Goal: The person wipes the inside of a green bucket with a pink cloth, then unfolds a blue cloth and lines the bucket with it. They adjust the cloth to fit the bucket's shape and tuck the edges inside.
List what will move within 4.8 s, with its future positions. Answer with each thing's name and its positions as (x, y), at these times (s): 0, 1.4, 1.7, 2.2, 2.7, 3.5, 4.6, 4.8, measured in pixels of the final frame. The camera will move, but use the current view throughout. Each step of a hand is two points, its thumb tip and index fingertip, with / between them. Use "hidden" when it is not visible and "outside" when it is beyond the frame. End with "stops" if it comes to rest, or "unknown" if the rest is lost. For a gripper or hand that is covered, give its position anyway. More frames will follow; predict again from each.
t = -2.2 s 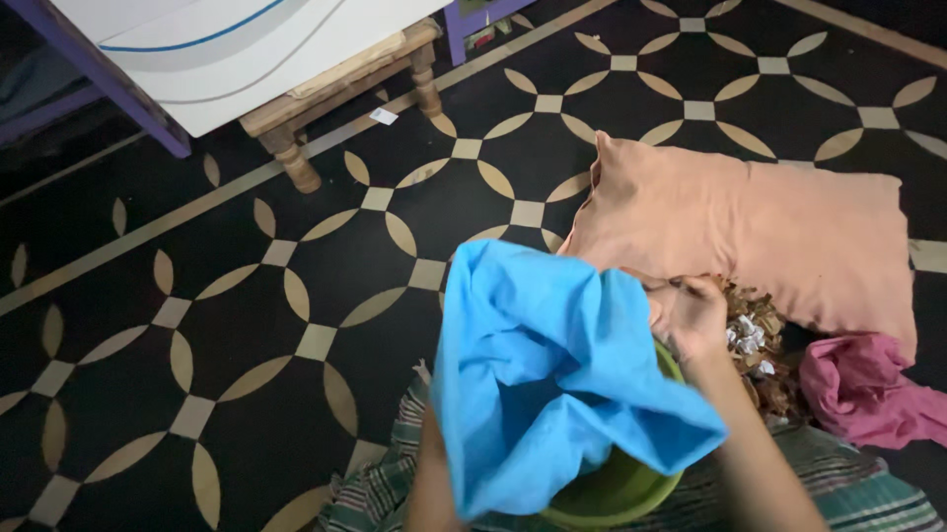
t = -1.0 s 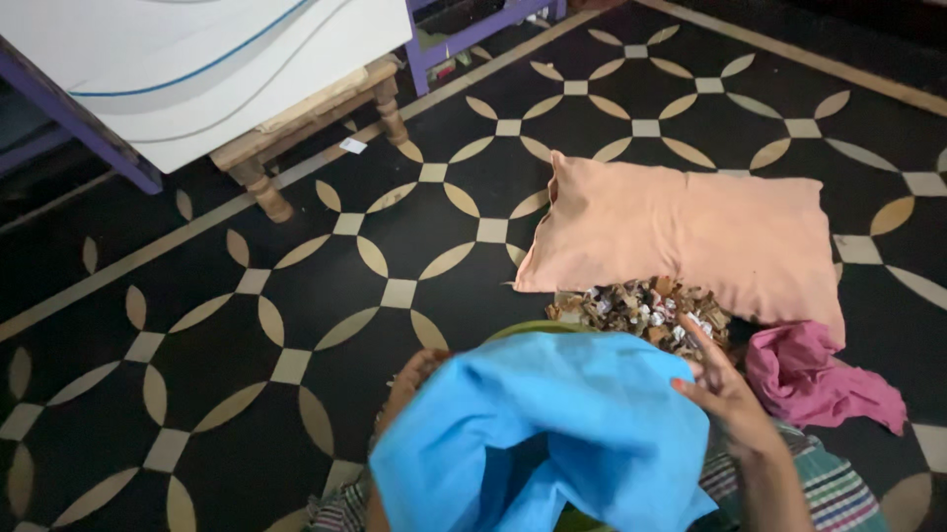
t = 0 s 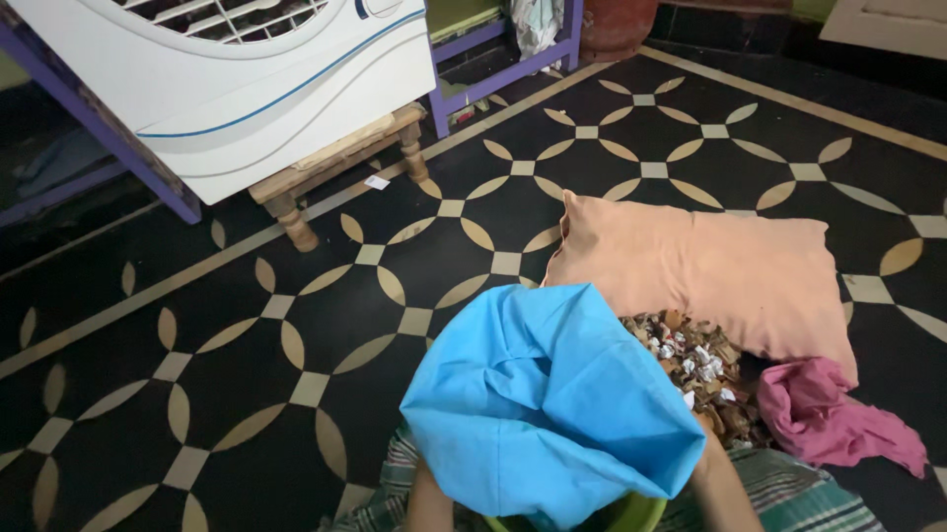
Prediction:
blue cloth: (547, 406) (531, 401) (543, 406) (556, 410) (542, 407) (505, 327) (506, 353) (510, 367)
green bucket: (610, 517) outside outside outside (605, 531) (539, 440) hidden hidden
left hand: (464, 353)/(487, 343) (422, 475)/(392, 438) (432, 491)/(418, 464) outside/(425, 482) (451, 499)/(465, 486) (419, 417)/(423, 403) (411, 412)/(408, 392) (432, 420)/(433, 411)
right hand: (654, 384)/(624, 379) (681, 443)/(680, 402) (678, 432)/(682, 409) (669, 459)/(689, 402) (682, 451)/(660, 444) (654, 372)/(634, 370) (600, 426)/(606, 400) (597, 427)/(607, 417)

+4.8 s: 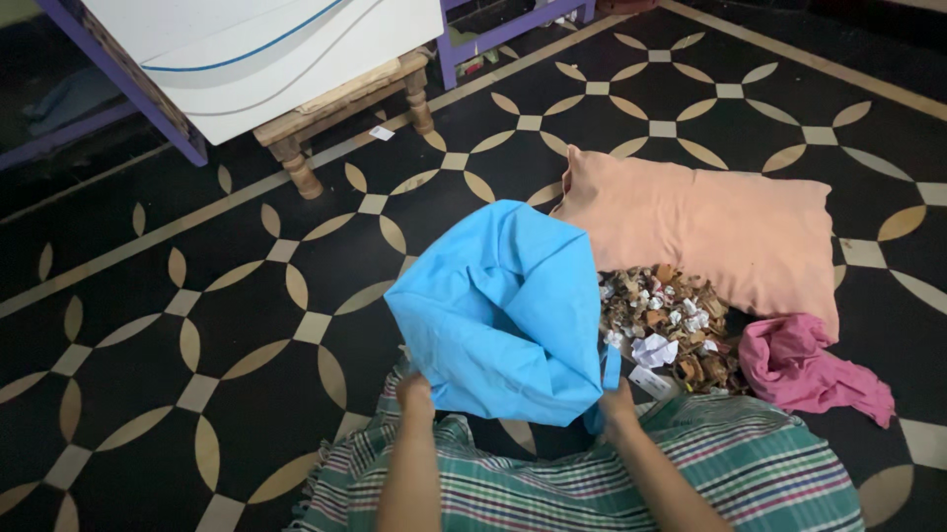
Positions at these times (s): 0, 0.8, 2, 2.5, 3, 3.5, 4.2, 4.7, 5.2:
blue cloth: (503, 313) (503, 311) (497, 308) (523, 313) (513, 317) (487, 311) (475, 311) (478, 310) (483, 304)
left hand: (426, 359)/(428, 352) (438, 336)/(455, 337) (408, 306)/(381, 302) (505, 400)/(509, 381) (488, 407)/(496, 368) (452, 385)/(457, 347) (528, 396)/(511, 345) (518, 397)/(510, 365) (505, 401)/(494, 377)
right hand: (582, 370)/(592, 363) (587, 352)/(572, 357) (576, 365)/(561, 324) (523, 414)/(526, 390) (532, 419)/(543, 391) (582, 360)/(598, 295) (543, 395)/(536, 379) (588, 371)/(604, 332) (539, 380)/(536, 356)

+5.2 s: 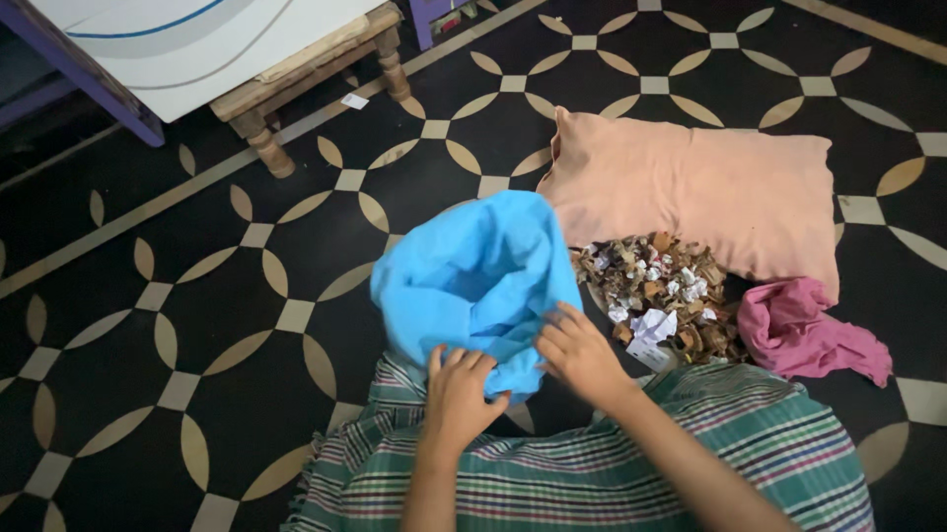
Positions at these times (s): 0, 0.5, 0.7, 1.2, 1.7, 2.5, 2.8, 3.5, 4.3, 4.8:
blue cloth: (478, 291) (516, 295) (524, 315) (525, 308) (531, 320) (535, 346) (534, 349) (526, 340) (530, 326) (502, 320)
left hand: (507, 394)/(494, 368) (493, 397)/(495, 383) (492, 404)/(494, 392) (481, 379)/(480, 358) (422, 286)/(434, 283) (441, 307)/(442, 312) (442, 312)/(441, 313) (408, 296)/(404, 295) (512, 410)/(508, 395) (493, 388)/(499, 349)
right hand: (541, 368)/(537, 344) (512, 355)/(507, 326) (518, 372)/(490, 320) (505, 358)/(479, 332) (570, 230)/(564, 225) (563, 252)/(552, 254) (564, 273)/(559, 274) (612, 301)/(607, 266) (562, 414)/(570, 369) (574, 364)/(594, 289)

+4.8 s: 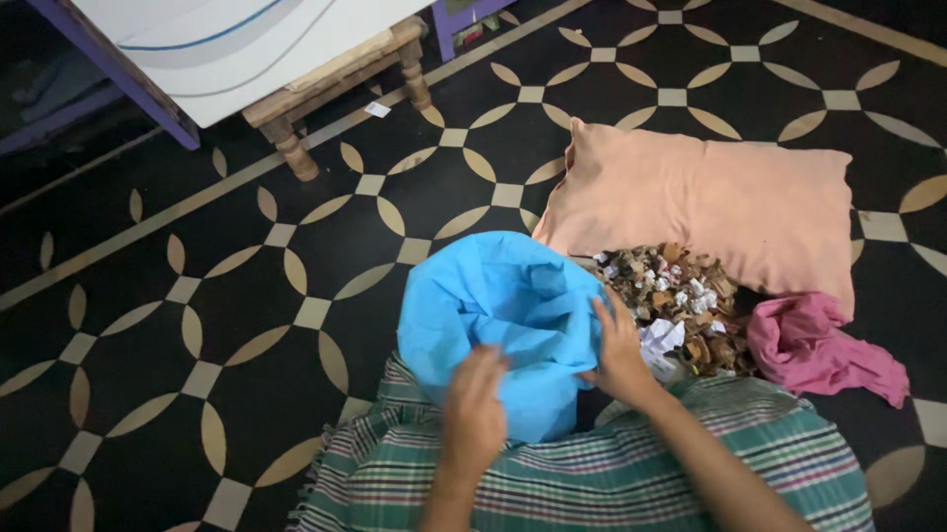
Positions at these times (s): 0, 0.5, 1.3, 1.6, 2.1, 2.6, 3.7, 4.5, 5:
blue cloth: (503, 325) (487, 312) (492, 307) (497, 305) (507, 319) (511, 322) (505, 332) (508, 315) (515, 320)
left hand: (491, 391)/(497, 353) (482, 378)/(496, 353) (490, 379)/(498, 357) (485, 364)/(489, 356) (434, 364)/(429, 338) (441, 345)/(425, 336) (407, 336)/(413, 337) (442, 333)/(424, 317) (576, 351)/(560, 339)
right hand: (574, 372)/(594, 298) (603, 323)/(597, 295) (585, 293)/(590, 303) (598, 291)/(601, 299) (598, 372)/(599, 366) (593, 285)/(599, 302) (589, 284)/(593, 295) (605, 288)/(612, 289) (558, 252)/(571, 238)

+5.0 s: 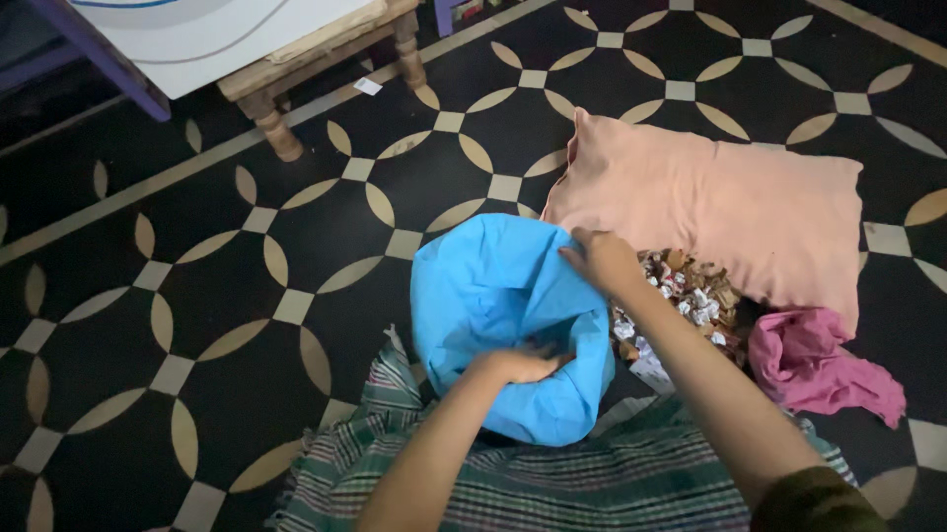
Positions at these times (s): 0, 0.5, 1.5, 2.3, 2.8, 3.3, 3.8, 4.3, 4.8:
blue cloth: (511, 321) (498, 317) (527, 384) (530, 387) (530, 392) (525, 385) (529, 381) (494, 335) (496, 303)
left hand: (574, 358)/(555, 340) (553, 361)/(537, 344) (460, 311)/(473, 324) (455, 308)/(469, 316) (459, 320)/(473, 328) (408, 293)/(405, 287) (441, 385)/(435, 330) (534, 418)/(537, 378) (476, 371)/(487, 363)
right hand: (561, 251)/(575, 236) (525, 235)/(536, 221) (519, 253)/(509, 272) (544, 329)/(533, 324) (545, 335)/(534, 332) (590, 283)/(583, 270) (603, 415)/(592, 339) (535, 418)/(556, 376) (537, 376)/(536, 356)

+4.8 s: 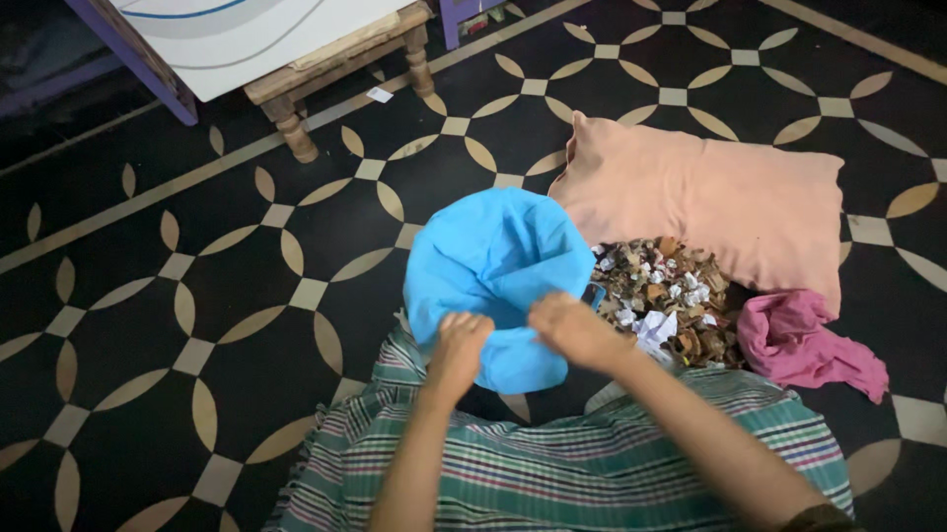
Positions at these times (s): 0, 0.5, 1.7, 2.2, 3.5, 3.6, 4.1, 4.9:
blue cloth: (497, 284) (512, 281) (524, 289) (532, 288) (495, 285) (497, 286) (497, 279) (523, 309)
left hand: (479, 338)/(489, 331) (493, 337)/(500, 308) (485, 342)/(492, 338) (523, 361)/(525, 353) (477, 341)/(485, 329) (483, 346)/(491, 327) (529, 366)/(529, 320) (495, 371)/(508, 356)
right hand: (535, 343)/(534, 324) (510, 351)/(507, 328) (555, 375)/(554, 330) (537, 383)/(550, 352) (558, 434)/(540, 417) (565, 410)/(556, 387) (590, 331)/(568, 289) (572, 374)/(562, 348)

